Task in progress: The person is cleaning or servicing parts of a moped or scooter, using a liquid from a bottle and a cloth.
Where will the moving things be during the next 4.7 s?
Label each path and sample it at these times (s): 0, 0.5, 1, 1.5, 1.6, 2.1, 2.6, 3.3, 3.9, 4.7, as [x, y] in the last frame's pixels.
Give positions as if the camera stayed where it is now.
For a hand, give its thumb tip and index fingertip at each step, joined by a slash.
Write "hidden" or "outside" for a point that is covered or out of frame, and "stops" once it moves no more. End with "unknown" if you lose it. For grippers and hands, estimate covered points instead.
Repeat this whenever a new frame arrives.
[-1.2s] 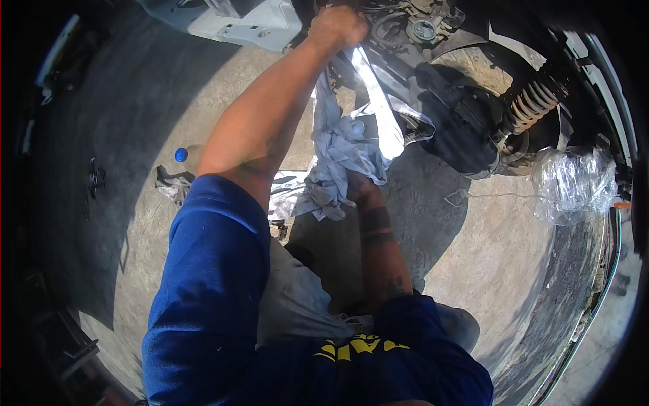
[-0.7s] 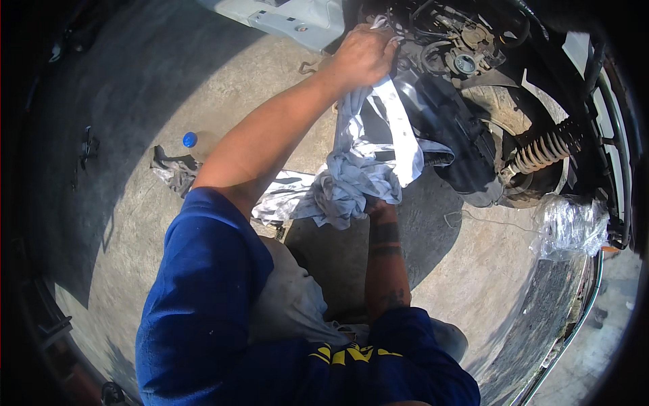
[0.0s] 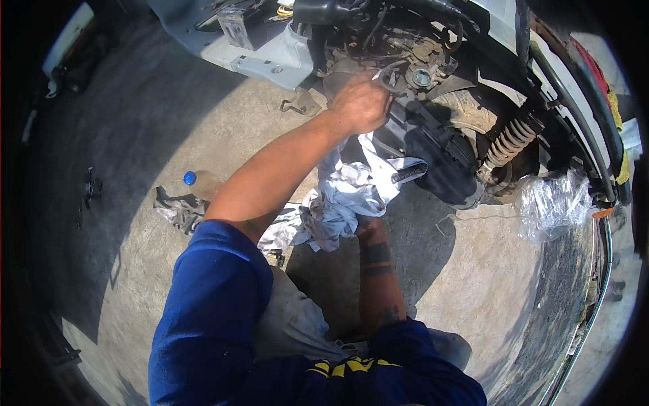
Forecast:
white crumpled cloth rag: [350, 191] [350, 225] [395, 367] [524, 262] [561, 203] outside hidden hidden hidden hidden
left hand: [382, 107]/[379, 99] [357, 229]/[355, 205] [347, 405]/[353, 395] outside/[200, 381] outside/[189, 402] unknown
right hand: [367, 186]/[343, 178] [330, 254]/[333, 221] [375, 388]/[367, 346] [576, 206]/[564, 191] [601, 181]/[599, 180] unknown

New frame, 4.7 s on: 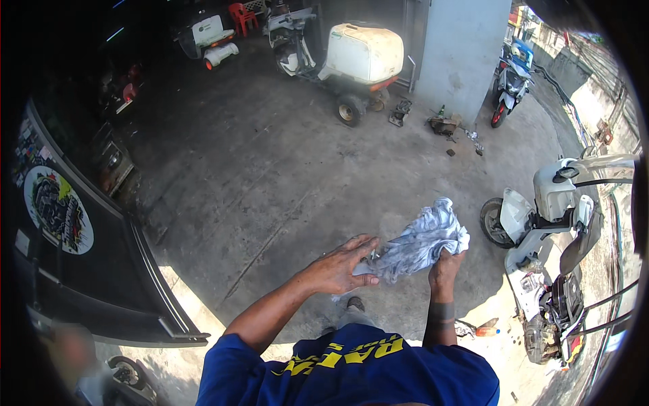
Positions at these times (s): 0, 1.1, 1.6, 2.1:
white crumpled cloth rag: [423, 242] [357, 223] [327, 222] [349, 277]
left hand: [378, 288]/[377, 243] [355, 221]/[360, 223] [330, 205]/[338, 212] [305, 253]/[327, 268]
right hand: [442, 245]/[451, 225] [352, 250]/[375, 230] [302, 250]/[355, 242] [346, 292]/[373, 296]

